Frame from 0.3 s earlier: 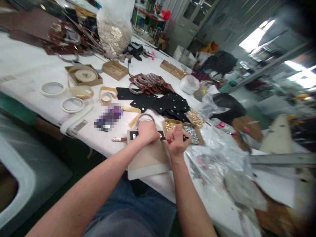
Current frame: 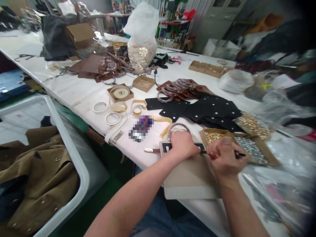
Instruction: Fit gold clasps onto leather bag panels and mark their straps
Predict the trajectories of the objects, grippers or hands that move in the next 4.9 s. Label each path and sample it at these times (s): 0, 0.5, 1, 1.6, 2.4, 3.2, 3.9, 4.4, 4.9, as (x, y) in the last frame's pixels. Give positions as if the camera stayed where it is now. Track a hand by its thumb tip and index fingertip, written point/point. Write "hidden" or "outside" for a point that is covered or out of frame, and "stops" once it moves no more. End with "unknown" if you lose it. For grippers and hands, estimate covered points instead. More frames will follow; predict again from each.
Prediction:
beige bag panel with handle: (189, 171) (192, 173) (188, 173) (187, 176) (187, 174) (182, 171) (178, 168) stops
long black metal tool: (222, 153) (226, 146) (205, 135) (220, 144) (223, 147) (201, 147) (178, 142) (170, 136) (179, 149)
left hand: (198, 148)/(188, 142) (200, 147)/(190, 143) (198, 146)/(191, 145) (197, 146)/(191, 145) (198, 145)/(191, 143) (168, 144)/(165, 140) (165, 147)/(166, 144) (163, 147)/(163, 140) (163, 149)/(164, 140)
right hand: (223, 137)/(221, 155) (223, 125)/(225, 143) (195, 108)/(207, 120) (222, 123)/(221, 142) (226, 131)/(222, 148) (206, 129)/(202, 147) (176, 125)/(179, 142) (164, 119)/(169, 136) (180, 133)/(184, 151)

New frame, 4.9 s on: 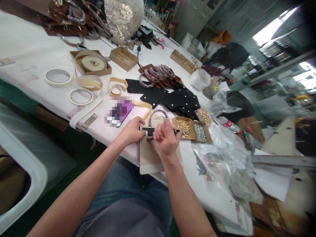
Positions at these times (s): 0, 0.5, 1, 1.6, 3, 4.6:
long black metal tool: (163, 135) (149, 129) (162, 140) (152, 127) (150, 123) (159, 135)
right hand: (167, 119)/(165, 137) (143, 102)/(150, 114) (166, 130)/(162, 145) (152, 96)/(157, 113) (147, 92)/(154, 105) (160, 116)/(156, 133)

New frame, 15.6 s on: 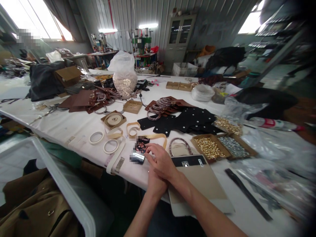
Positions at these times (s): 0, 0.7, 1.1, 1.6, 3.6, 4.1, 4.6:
beige bag panel with handle: (197, 182) (192, 186) (191, 185) (193, 185) (196, 186) stops
thin tape roll with loose tan strip: (133, 132) (133, 132) (133, 132) (133, 132) (36, 198) (47, 206) (63, 218)
left hand: (168, 167)/(169, 162) (167, 164)/(165, 157) (167, 165)/(166, 159) (158, 172)/(156, 161) unknown
right hand: (146, 154)/(147, 155) (213, 171)/(211, 175) (210, 170)/(210, 174) (216, 184)/(216, 176) unknown

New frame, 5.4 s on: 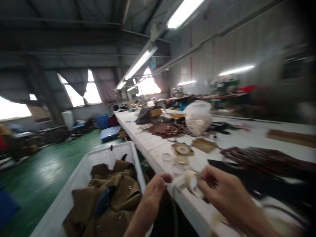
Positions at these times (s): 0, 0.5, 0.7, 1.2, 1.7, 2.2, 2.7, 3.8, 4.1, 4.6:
thin tape roll with loose tan strip: (195, 184) (206, 226) outside outside outside outside outside outside outside outside

